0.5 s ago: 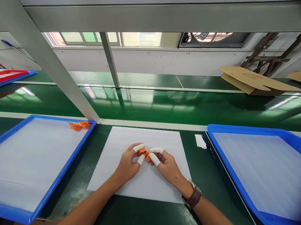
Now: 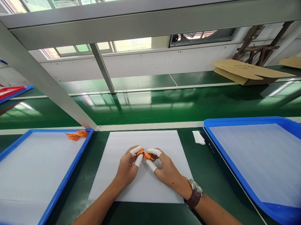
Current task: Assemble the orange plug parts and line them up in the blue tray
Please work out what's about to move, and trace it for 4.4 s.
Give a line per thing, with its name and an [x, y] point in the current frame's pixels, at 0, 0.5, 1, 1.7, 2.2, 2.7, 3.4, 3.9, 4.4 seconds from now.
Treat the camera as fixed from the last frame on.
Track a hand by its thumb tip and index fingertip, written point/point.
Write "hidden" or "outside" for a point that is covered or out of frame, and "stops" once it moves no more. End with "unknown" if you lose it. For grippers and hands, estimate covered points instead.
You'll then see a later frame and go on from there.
left hand: [141, 156]/[143, 148] [145, 158]/[144, 145] [143, 155]/[144, 147] [146, 159]/[146, 147] [146, 161]/[148, 151] [145, 161]/[147, 150] stops
right hand: [150, 162]/[146, 152] [155, 156]/[150, 148] [153, 158]/[149, 147] [154, 156]/[150, 149] [153, 158]/[149, 151] [153, 161]/[148, 154] [153, 159]/[147, 152] [153, 159]/[147, 154] [151, 160]/[147, 155]

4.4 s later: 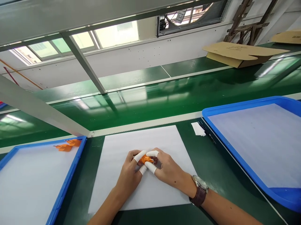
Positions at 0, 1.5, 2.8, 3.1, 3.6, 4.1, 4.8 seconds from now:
orange two-pin plug: [146, 159] [144, 158] [144, 164] [144, 167] [136, 154] [133, 155] [60, 160]
left hand: [143, 163]/[147, 152] [141, 164]/[142, 151] [147, 169]/[146, 157] [144, 170]/[147, 158] [139, 160]/[136, 149] [137, 161]/[133, 149] [67, 160]/[59, 159]
right hand: [150, 163]/[145, 158] [151, 159]/[147, 153] [149, 165]/[144, 162] [147, 170]/[144, 163] unknown

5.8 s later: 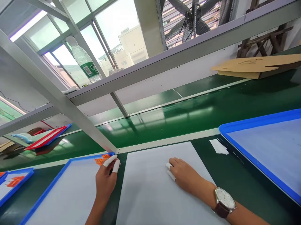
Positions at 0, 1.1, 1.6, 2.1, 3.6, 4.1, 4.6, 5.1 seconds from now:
orange two-pin plug: [246, 99] [246, 99] [246, 99] [246, 99] [246, 99] [246, 99] [221, 111] [194, 115]
right hand: [179, 171]/[173, 174] [172, 171]/[170, 173] [172, 169]/[168, 170] [172, 171]/[169, 172] [173, 172]/[169, 173] [171, 169]/[168, 167] [211, 119]/[215, 115] [201, 119]/[200, 117]

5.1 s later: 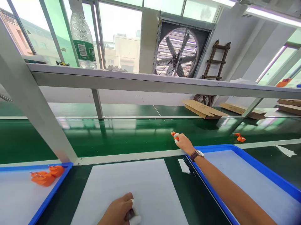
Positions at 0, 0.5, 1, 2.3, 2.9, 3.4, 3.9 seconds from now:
orange two-pin plug: [175, 136] [124, 194] [138, 193] [138, 185] [139, 184] [139, 186] [143, 186]
left hand: [137, 218]/[135, 220] [130, 186]/[133, 175] [133, 200]/[137, 183] [129, 191]/[133, 190] [127, 190]/[133, 190] [130, 196]/[133, 190] [132, 200]/[135, 190]
right hand: [176, 140]/[175, 138] [139, 193]/[131, 193] [143, 191]/[141, 173] [150, 199]/[142, 201] [151, 200]/[138, 196] [148, 202]/[147, 216] [145, 203]/[149, 218]

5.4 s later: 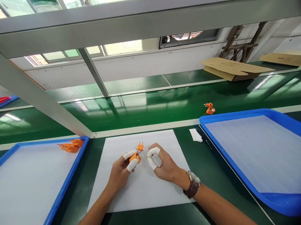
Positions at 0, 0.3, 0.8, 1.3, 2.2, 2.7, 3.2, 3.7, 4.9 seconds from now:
orange two-pin plug: [137, 155] [135, 154] [136, 157] [134, 154] [133, 163] [138, 161] [142, 160] [140, 158] [142, 161]
orange two-pin plug: [210, 109] [210, 109] [210, 109] [188, 109] [156, 140] stops
left hand: [136, 160]/[137, 152] [134, 158]/[135, 151] [137, 162]/[138, 153] [136, 161]/[137, 153] [130, 166]/[134, 156] [137, 164]/[137, 156] [140, 162]/[140, 156] [139, 161]/[137, 152] [140, 166]/[142, 157]
right hand: [152, 160]/[151, 158] [153, 143]/[151, 144] [158, 113]/[158, 110] [185, 114]/[186, 111] [141, 175]/[137, 156] [143, 163]/[142, 156] [146, 165]/[143, 160] [148, 163]/[141, 154] [147, 162]/[145, 158]

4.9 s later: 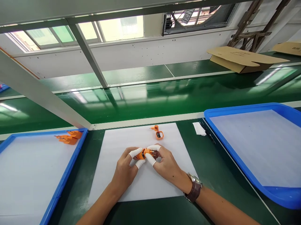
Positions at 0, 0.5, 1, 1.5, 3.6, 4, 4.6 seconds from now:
orange two-pin plug: [143, 154] [145, 154] [144, 154] [146, 155] [41, 147] [52, 144] [52, 144]
orange two-pin plug: [158, 133] [158, 133] [158, 133] [158, 133] [158, 133] [158, 135] [148, 141]
left hand: [142, 159]/[143, 150] [142, 159]/[144, 152] [142, 158]/[144, 147] [141, 159]/[144, 149] [45, 140]/[42, 138] [39, 142]/[30, 139] [147, 153]/[148, 142]
right hand: [149, 155]/[146, 151] [148, 157]/[146, 154] [150, 147]/[148, 154] [149, 157]/[145, 153] [146, 158]/[142, 157] [156, 146]/[154, 137] [151, 152]/[152, 133]

